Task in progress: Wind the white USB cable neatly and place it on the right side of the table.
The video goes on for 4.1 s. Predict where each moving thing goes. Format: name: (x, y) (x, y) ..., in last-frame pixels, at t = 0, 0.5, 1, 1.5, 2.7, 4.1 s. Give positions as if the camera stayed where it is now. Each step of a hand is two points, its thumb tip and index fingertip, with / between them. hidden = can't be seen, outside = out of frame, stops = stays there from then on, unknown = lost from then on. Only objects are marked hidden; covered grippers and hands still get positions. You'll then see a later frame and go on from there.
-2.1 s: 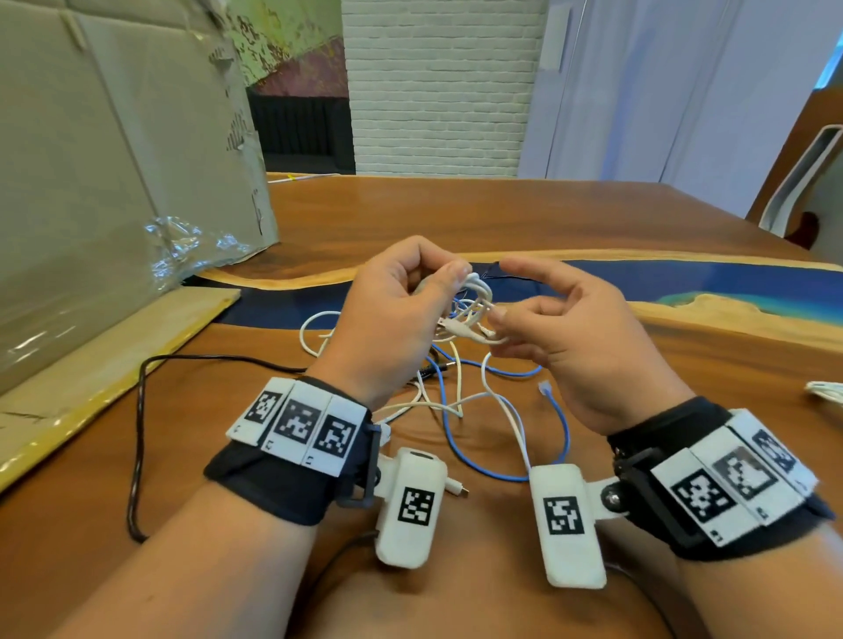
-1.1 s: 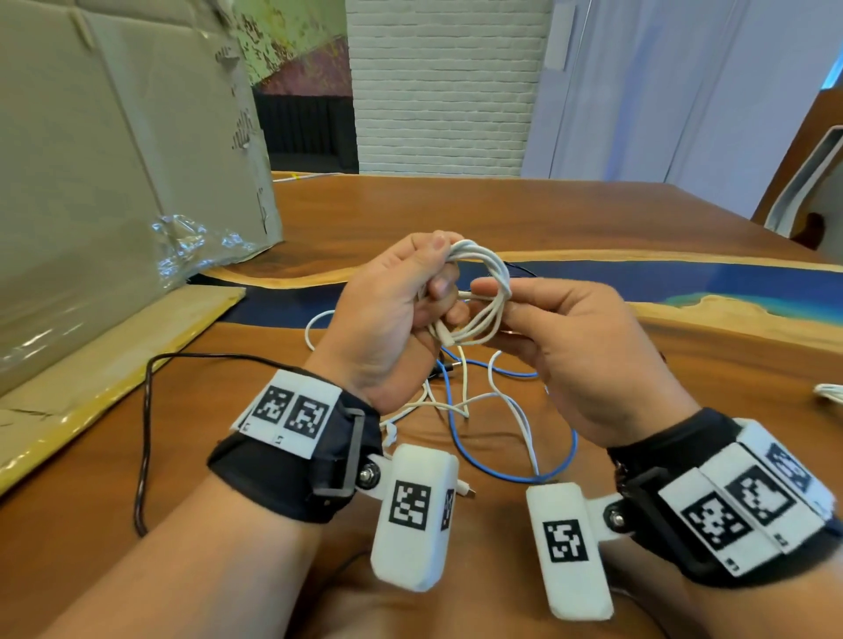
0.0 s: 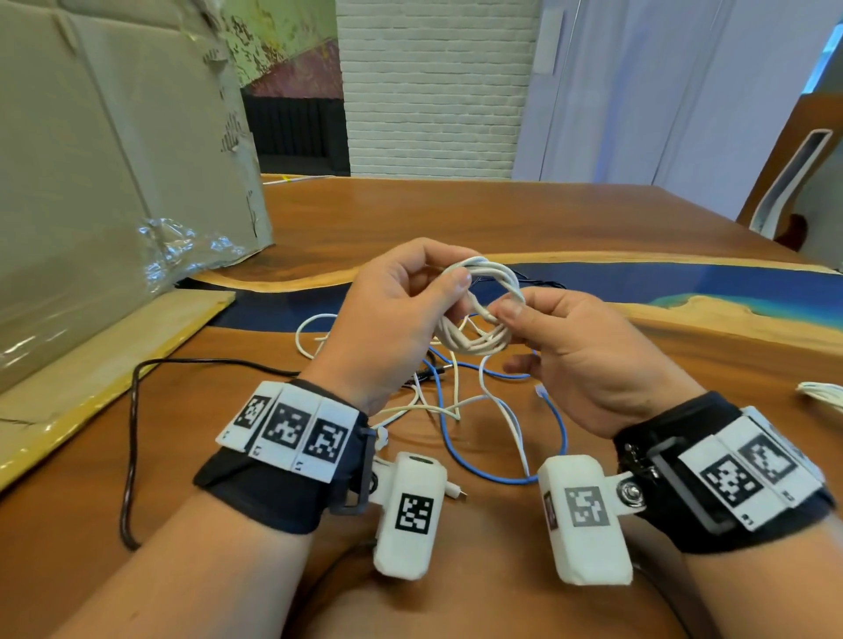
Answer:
white USB cable: (478, 306) (484, 304) (486, 305) (497, 287) (477, 312) (504, 297)
left hand: (460, 273)/(478, 264) (463, 267)/(480, 265) (460, 267)/(480, 261) (451, 284)/(471, 261) (465, 297)/(451, 313) (487, 308)/(483, 317)
right hand: (499, 305)/(483, 316) (516, 300)/(501, 314) (487, 355)/(501, 339) (508, 301)/(501, 293) (486, 327)/(472, 314) (512, 297)/(507, 284)

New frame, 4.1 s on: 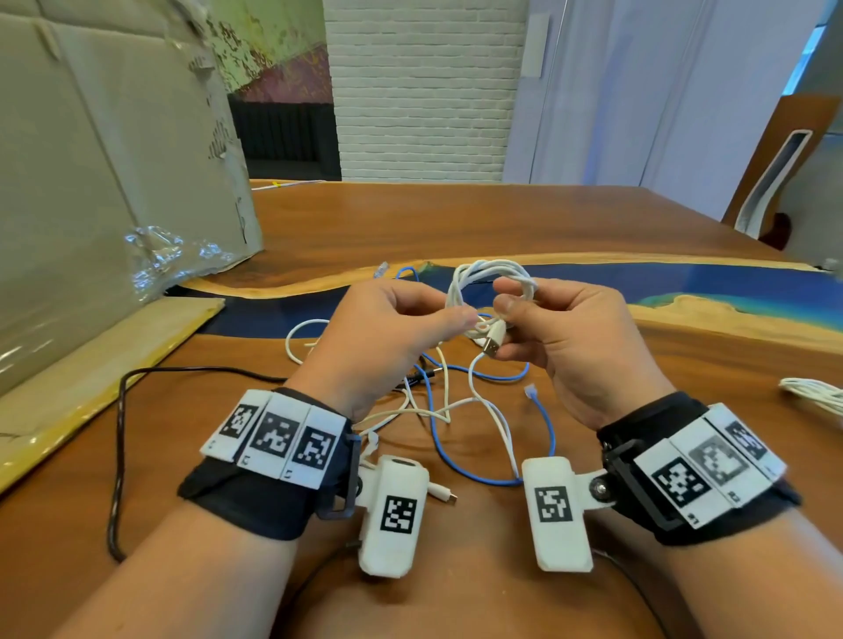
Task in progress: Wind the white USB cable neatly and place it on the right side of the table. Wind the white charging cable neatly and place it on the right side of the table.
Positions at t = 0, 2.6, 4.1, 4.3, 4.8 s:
white charging cable: (493, 411) (493, 411) (431, 242) (478, 303) (447, 351)

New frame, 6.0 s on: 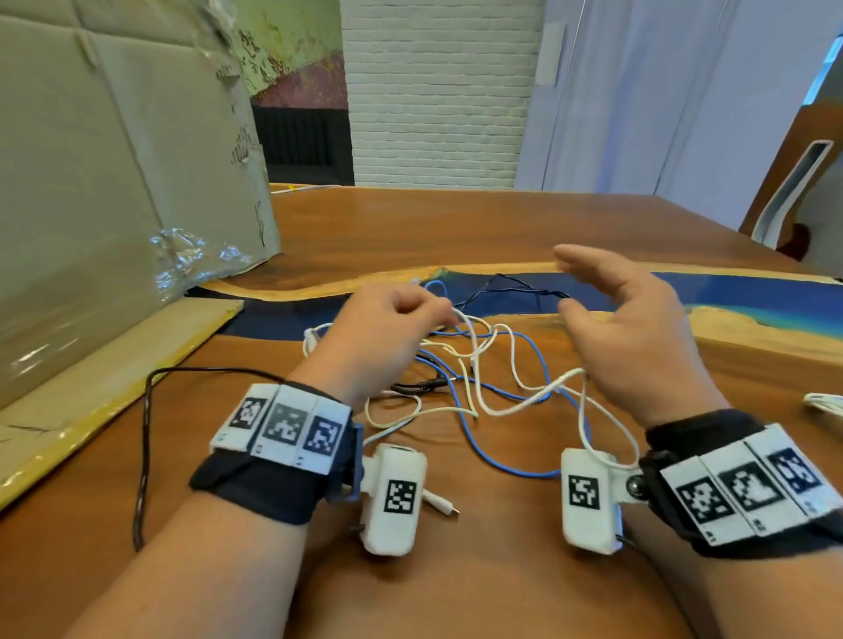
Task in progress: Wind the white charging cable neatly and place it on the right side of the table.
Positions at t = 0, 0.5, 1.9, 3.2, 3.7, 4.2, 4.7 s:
white charging cable: (507, 395) (517, 350) (434, 336) (436, 329) (482, 338) (444, 317) (478, 383)
left hand: (452, 299)/(464, 325) (476, 322)/(461, 375) (391, 240)/(422, 222) (409, 247)/(446, 232) (488, 322)/(514, 372) (427, 260)/(456, 245) (452, 339)/(487, 359)
right hand: (567, 301)/(555, 248) (541, 306)/(523, 290) (471, 380)/(439, 369) (452, 398)/(447, 438) (527, 310)/(533, 331) (465, 376)/(437, 382) (590, 283)/(580, 266)

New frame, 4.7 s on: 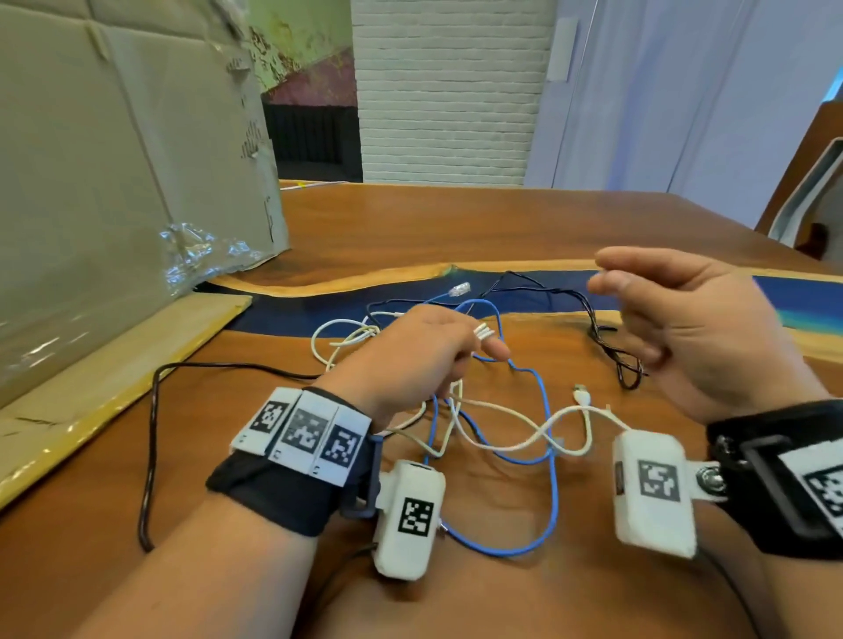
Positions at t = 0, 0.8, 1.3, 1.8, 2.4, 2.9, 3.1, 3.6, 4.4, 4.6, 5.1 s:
white charging cable: (487, 382) (456, 284) (465, 327) (489, 342) (414, 287) (479, 290) (490, 303) (442, 316) (495, 349) (508, 349) (473, 346)
left hand: (464, 337)/(500, 359) (426, 240)/(469, 222) (476, 299)/(505, 295) (478, 327)/(515, 327) (402, 253)/(425, 233) (486, 302)/(517, 290) (487, 320)/(498, 304) (419, 241)/(453, 234) (498, 312)/(496, 373) (504, 303)/(507, 357) (458, 280)/(469, 331)
right hand: (610, 280)/(599, 262) (495, 325)/(491, 334) (478, 374)/(480, 396) (564, 301)/(546, 297) (506, 362)/(484, 349) (546, 283)/(513, 278) (539, 299)/(511, 289) (461, 367)/(439, 396) (530, 317)/(511, 312) (518, 319)/(506, 305) (483, 334)/(468, 339)

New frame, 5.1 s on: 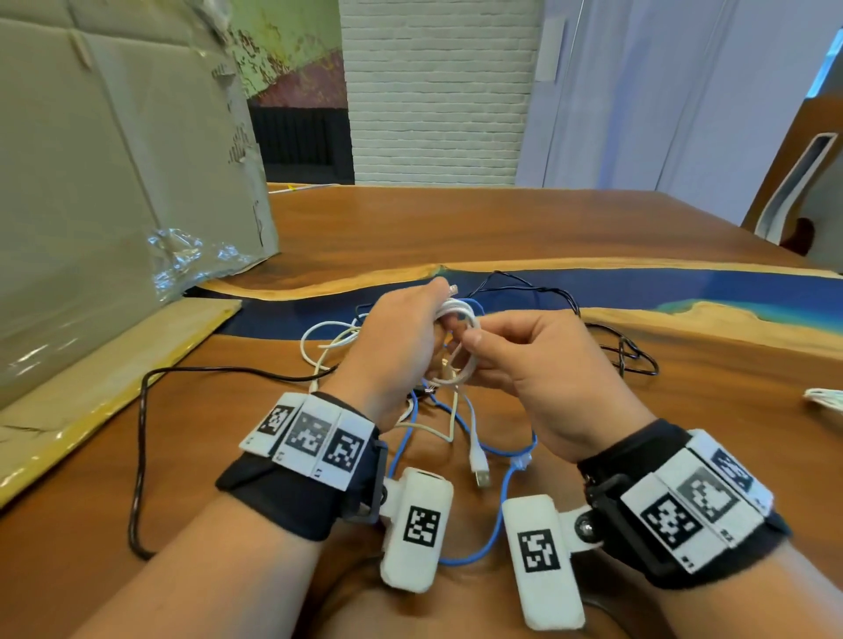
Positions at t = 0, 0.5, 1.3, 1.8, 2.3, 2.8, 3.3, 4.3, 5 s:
white charging cable: (456, 345) (462, 329) (446, 316) (448, 313) (464, 322) (475, 320) (463, 297) (477, 280) (474, 291)
left hand: (440, 281)/(451, 330) (445, 272)/(440, 312) (421, 251)/(421, 292) (416, 254)/(432, 294) (438, 264)/(450, 306) (452, 273)/(463, 305) (423, 254)/(442, 284) (438, 264)/(454, 282) (440, 266)/(456, 284)
right hand: (465, 333)/(451, 338) (478, 335)/(481, 301) (502, 316)/(491, 315) (483, 323)/(469, 318) (472, 330)/(479, 308) (455, 338)/(456, 315) (481, 325)/(483, 306) (511, 307)/(503, 295) (503, 311)/(497, 284)

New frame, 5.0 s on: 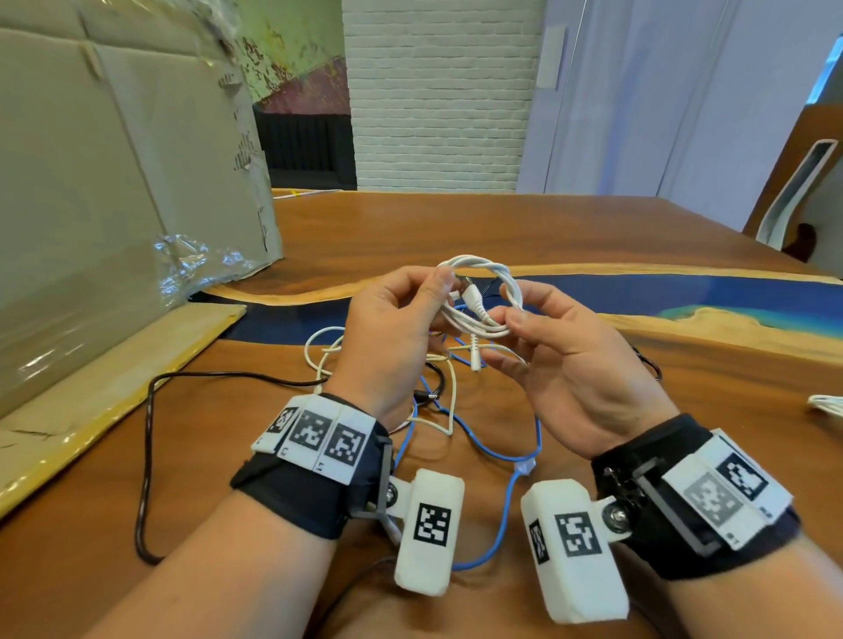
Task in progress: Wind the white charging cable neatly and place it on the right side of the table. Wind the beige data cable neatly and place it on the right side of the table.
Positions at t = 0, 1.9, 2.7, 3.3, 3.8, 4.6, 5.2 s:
white charging cable: (478, 298) hidden outside hidden hidden hidden hidden
beige data cable: (452, 393) (452, 393) (452, 393) (463, 333) (511, 289) (469, 307) (446, 302)

